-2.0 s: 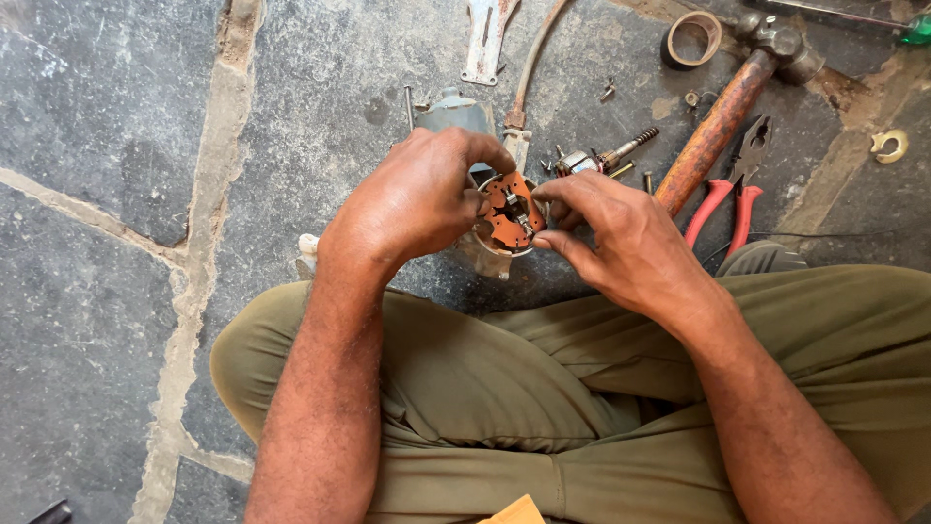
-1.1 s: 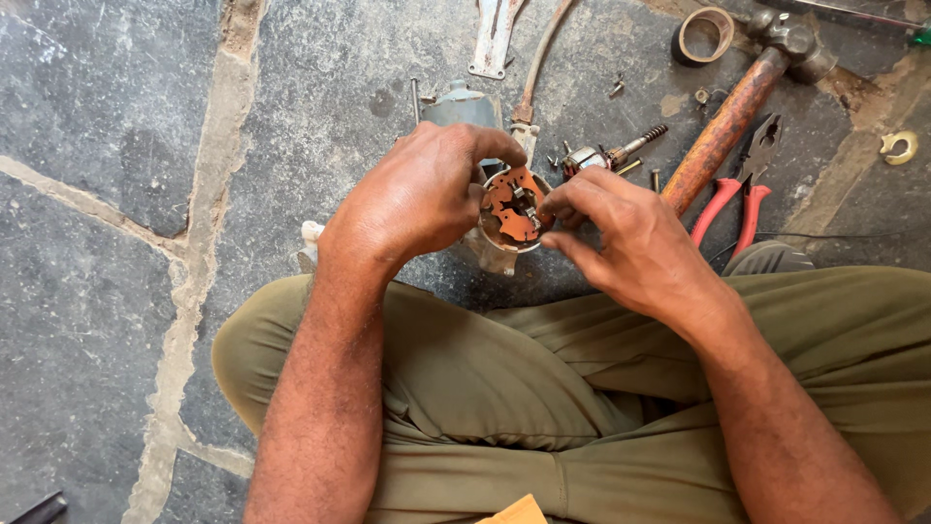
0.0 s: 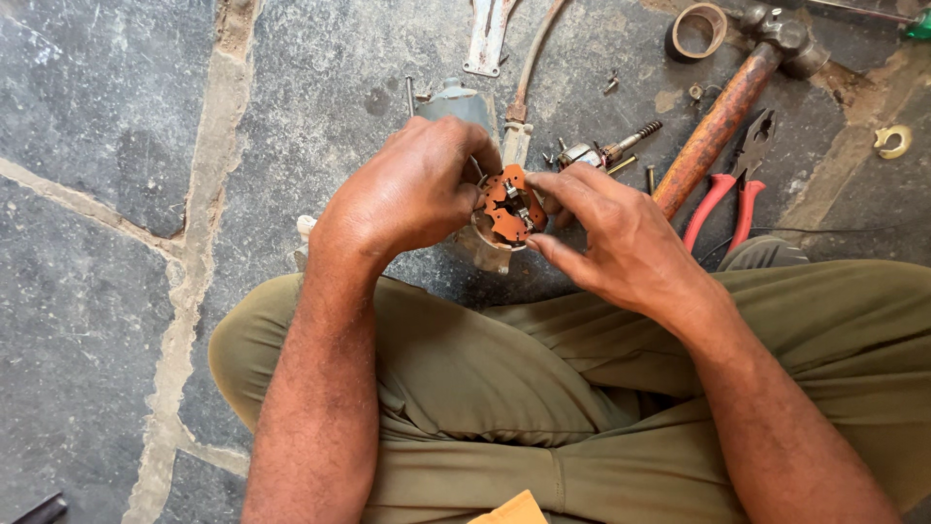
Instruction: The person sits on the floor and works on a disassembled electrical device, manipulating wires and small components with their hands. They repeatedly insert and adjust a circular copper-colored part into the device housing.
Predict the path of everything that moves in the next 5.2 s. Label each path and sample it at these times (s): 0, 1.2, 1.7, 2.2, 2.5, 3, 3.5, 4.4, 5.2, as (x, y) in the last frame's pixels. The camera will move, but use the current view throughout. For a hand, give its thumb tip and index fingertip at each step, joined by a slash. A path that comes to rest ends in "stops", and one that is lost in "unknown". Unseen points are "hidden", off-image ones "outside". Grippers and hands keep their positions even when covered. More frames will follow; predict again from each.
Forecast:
copper-colored brush plate with attached wires: (512, 204) (508, 205) (509, 205) (513, 212) (510, 213) (512, 217) (502, 227) stops
left hand: (480, 188)/(490, 171) (479, 188)/(497, 163) (465, 185)/(492, 158) (467, 201)/(480, 165) (468, 200)/(475, 162) (470, 219)/(467, 169) (454, 224)/(446, 164) (447, 220)/(458, 206) (451, 217)/(458, 205)
right hand: (535, 244)/(527, 175) (528, 244)/(521, 165) (526, 243)/(517, 163) (530, 247)/(521, 168) (529, 250)/(517, 168) (530, 252)/(516, 172) (522, 263)/(508, 185) (526, 261)/(514, 182) (521, 272)/(519, 189)

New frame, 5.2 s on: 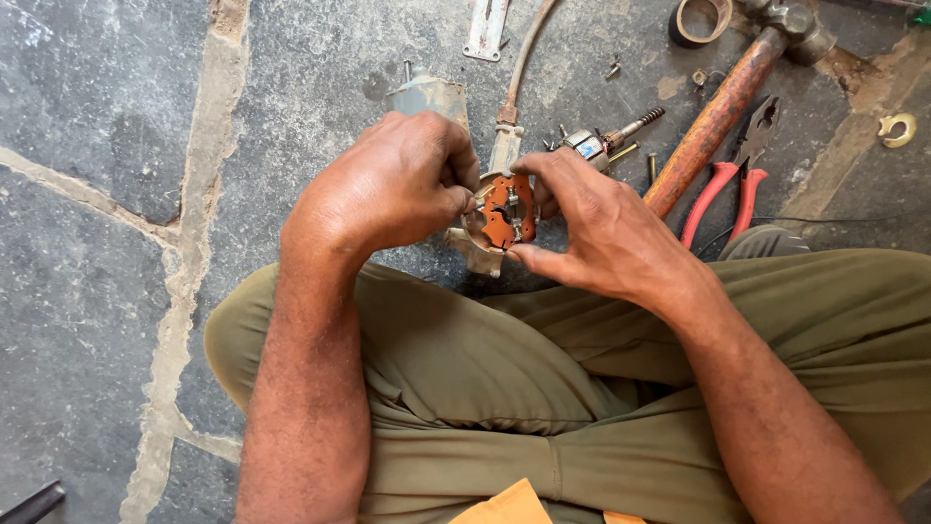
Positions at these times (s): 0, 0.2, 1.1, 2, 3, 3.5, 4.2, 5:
copper-colored brush plate with attached wires: (506, 210) (510, 207) (511, 195) (497, 205) (535, 168) (532, 181) (511, 202) (502, 204)
left hand: (450, 196)/(456, 184) (451, 194)/(463, 182) (463, 157)/(479, 134) (471, 145)/(481, 137) (488, 172)/(484, 167) (475, 195)/(493, 182) (443, 194)/(445, 180) (451, 214)/(447, 192)
right hand: (519, 252)/(518, 167) (522, 249)/(523, 164) (553, 214)/(538, 200) (535, 244)/(518, 230) (571, 175)/(570, 167) (566, 182)/(563, 177) (543, 205)/(540, 192) (537, 208)/(531, 176)

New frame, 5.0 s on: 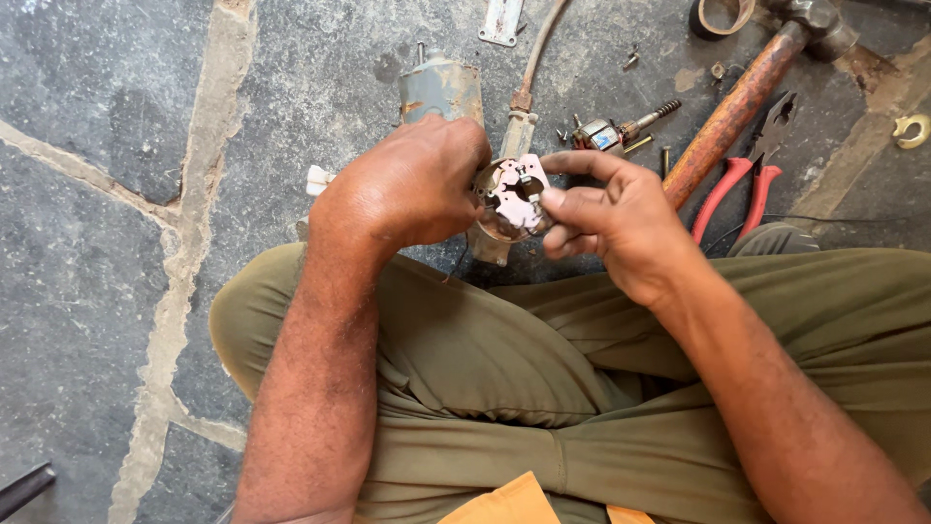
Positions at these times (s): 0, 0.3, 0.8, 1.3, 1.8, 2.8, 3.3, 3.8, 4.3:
copper-colored brush plate with attached wires: (518, 192) (518, 193) (518, 201) (513, 202) (511, 206) (509, 209) (515, 193) (519, 183) (516, 171)
round metal motor housing: (508, 201) (508, 201) (508, 201) (508, 201) (508, 201) (507, 210) (512, 193) (516, 184) (512, 182)
left hand: (466, 200)/(462, 178) (464, 197)/(467, 169) (465, 202)/(479, 169) (447, 195)/(453, 173) (467, 220)/(458, 182) (455, 207)/(452, 181) (461, 193)/(461, 178) (468, 183)/(471, 170) (469, 178)/(466, 161)
right hand: (553, 197)/(547, 165) (554, 195)/(547, 162) (548, 209)/(552, 154) (538, 210)/(534, 155) (524, 250)/(523, 158) (519, 254)/(514, 168) (533, 242)/(517, 145) (547, 227)/(526, 138) (538, 218)/(527, 125)

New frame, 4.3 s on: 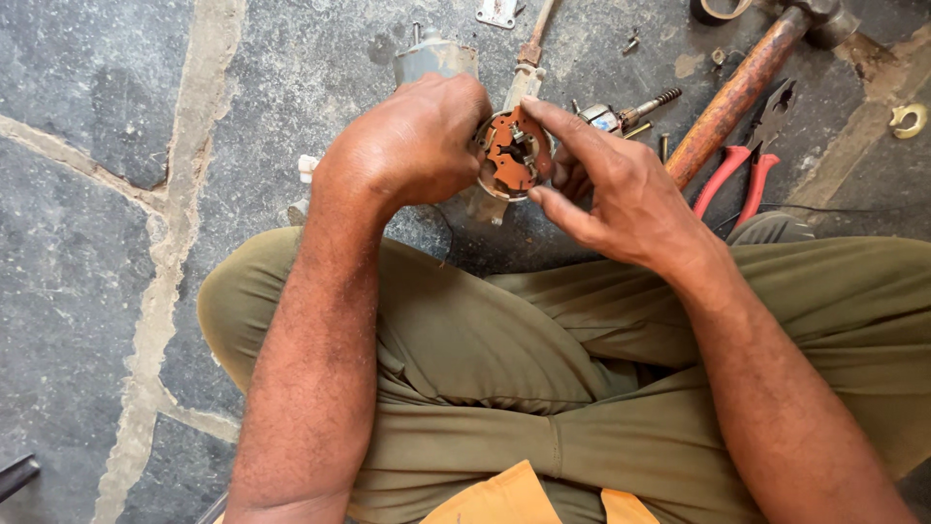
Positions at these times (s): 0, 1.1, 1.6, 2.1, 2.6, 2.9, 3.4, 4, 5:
copper-colored brush plate with attached wires: (516, 148) (510, 139) (546, 43) hidden hidden hidden hidden hidden (516, 144)
left hand: (468, 155)/(465, 138) (454, 143)/(464, 100) (497, 67)/(493, 54) outside unknown
right hand: (538, 196)/(529, 99) (524, 189)/(539, 110) (542, 152)/(584, 124) (510, 202)/(505, 162) (517, 215)/(521, 171) (504, 197)/(499, 175) (486, 261)/(484, 249) (477, 286)/(473, 274) (533, 194)/(530, 96)

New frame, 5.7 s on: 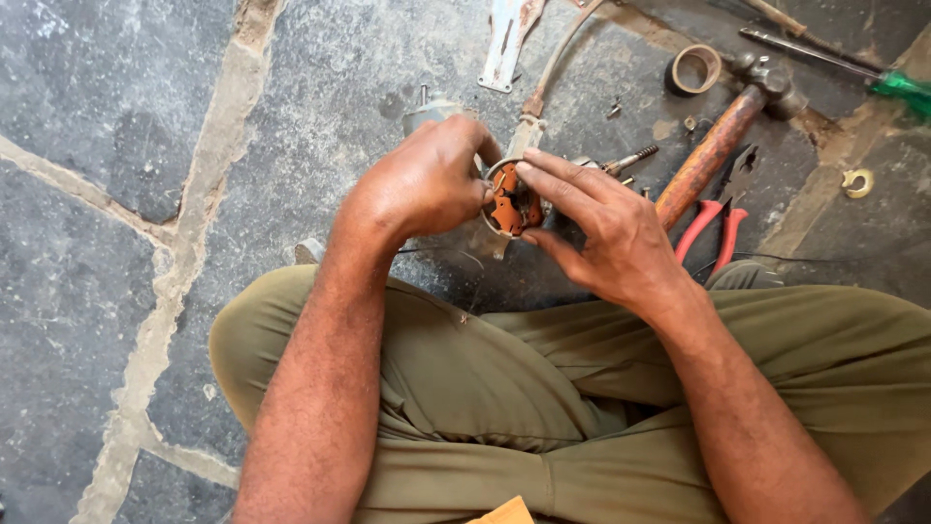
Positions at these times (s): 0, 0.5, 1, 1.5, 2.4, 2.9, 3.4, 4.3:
copper-colored brush plate with attached wires: (514, 198) (534, 185) (534, 195) (544, 183) (535, 178) (560, 144) (565, 136) (525, 171)
round metal motor housing: (512, 198) (537, 185) (538, 194) (552, 180) (518, 179) stops
left hand: (482, 190)/(492, 163) (484, 175)/(500, 164) (494, 189)/(497, 176) (502, 177)/(508, 158) (486, 169)/(494, 162) (513, 129)/(512, 113) (508, 139)/(515, 110) (480, 200)/(495, 182)
right hand: (531, 238)/(524, 164) (548, 224)/(528, 164) (547, 233)/(545, 152) (570, 215)/(577, 127) (554, 220)/(557, 134) (559, 198)/(596, 103) (572, 186)/(612, 82) (561, 199)/(553, 114)

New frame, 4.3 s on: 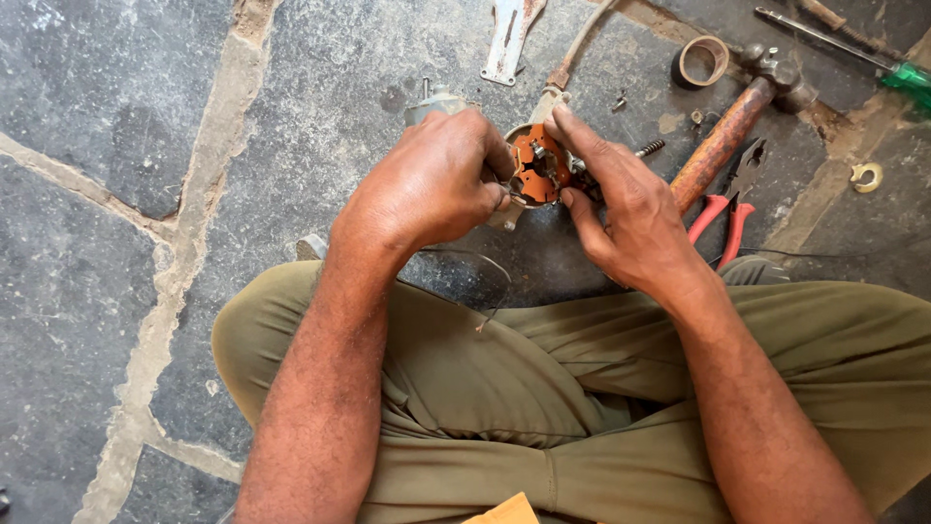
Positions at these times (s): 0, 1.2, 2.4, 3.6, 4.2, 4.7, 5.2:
copper-colored brush plate with attached wires: (537, 164) (558, 160) (532, 173) (532, 178) (538, 173) (552, 139) (538, 157)
left hand: (491, 195)/(506, 176) (496, 133)/(525, 125) (491, 130)/(511, 114) (495, 135)/(510, 117) (497, 139)/(509, 122) (495, 121)/(504, 102) (489, 145)/(495, 137)
right hand: (572, 193)/(566, 107) (559, 215)/(581, 100) (536, 220)/(561, 135) (532, 225)/(562, 143) (536, 222)/(574, 117) (585, 177)/(606, 104) (550, 205)/(569, 126)

